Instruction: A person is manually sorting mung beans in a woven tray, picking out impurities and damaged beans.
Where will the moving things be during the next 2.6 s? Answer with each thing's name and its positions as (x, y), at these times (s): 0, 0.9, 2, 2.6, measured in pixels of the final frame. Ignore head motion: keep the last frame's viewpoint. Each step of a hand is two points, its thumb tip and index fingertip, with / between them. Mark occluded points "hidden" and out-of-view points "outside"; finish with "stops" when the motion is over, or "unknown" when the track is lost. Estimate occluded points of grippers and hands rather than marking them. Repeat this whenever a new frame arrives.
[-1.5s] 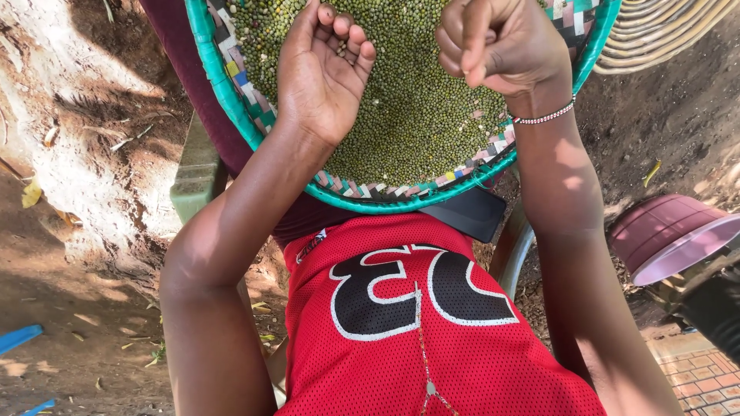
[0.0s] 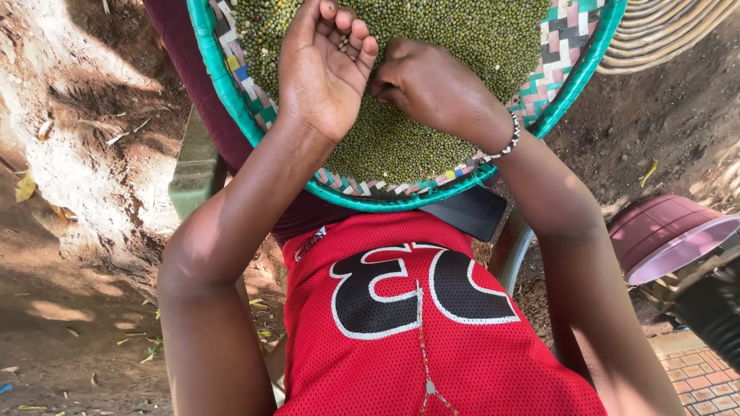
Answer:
small bunch of damaged beans and debris: (343, 44) (342, 43) (342, 43) (365, 53)
left hand: outside/(326, 15) outside/(323, 16) outside/(323, 15) (352, 3)/(382, 7)
right hand: (383, 97)/(375, 94) (387, 49)/(386, 45) (383, 49)/(381, 42) (398, 65)/(391, 71)

